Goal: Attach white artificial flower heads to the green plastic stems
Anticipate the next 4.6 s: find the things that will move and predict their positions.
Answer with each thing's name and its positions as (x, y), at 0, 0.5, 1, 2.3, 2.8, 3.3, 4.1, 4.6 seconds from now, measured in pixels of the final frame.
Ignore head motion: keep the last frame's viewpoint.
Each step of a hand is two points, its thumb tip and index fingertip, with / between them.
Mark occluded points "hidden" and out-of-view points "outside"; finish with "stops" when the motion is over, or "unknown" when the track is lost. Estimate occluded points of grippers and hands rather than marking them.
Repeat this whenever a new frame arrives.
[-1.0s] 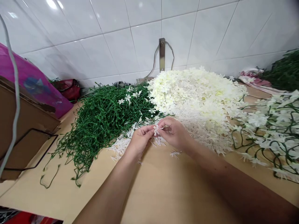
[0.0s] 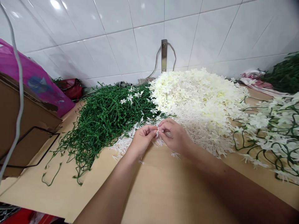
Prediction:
white artificial flower head: (158, 131) (158, 131) (169, 122) (166, 126) (162, 127) (160, 128) (159, 134) (159, 136)
green plastic stem: hidden hidden hidden (158, 128) (159, 130) (157, 129) (154, 135) (155, 135)
left hand: (162, 130)/(158, 130) (160, 128)/(157, 134) (152, 124)/(152, 122) (161, 132)/(158, 128) (160, 126)/(157, 132) (160, 126)/(156, 133) (158, 129)/(153, 135) (158, 127)/(153, 135)
right hand: (160, 132)/(160, 134) (155, 132)/(160, 130) (162, 126)/(166, 126) (166, 126)/(168, 128) (163, 127)/(166, 128) (158, 130)/(163, 130) (156, 135)/(161, 136) (158, 136)/(161, 138)

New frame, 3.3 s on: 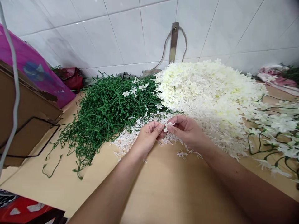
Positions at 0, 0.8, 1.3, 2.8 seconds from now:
white artificial flower head: (168, 126) (166, 132) (165, 135) (189, 149)
green plastic stem: (164, 127) (160, 133) (162, 133) (166, 131)
left hand: (168, 123)/(162, 131) (165, 126)/(159, 133) (166, 125)/(159, 133) (155, 123)/(152, 124)
right hand: (166, 128)/(170, 128) (163, 133)/(169, 135) (164, 135)/(169, 137) (186, 150)/(190, 148)

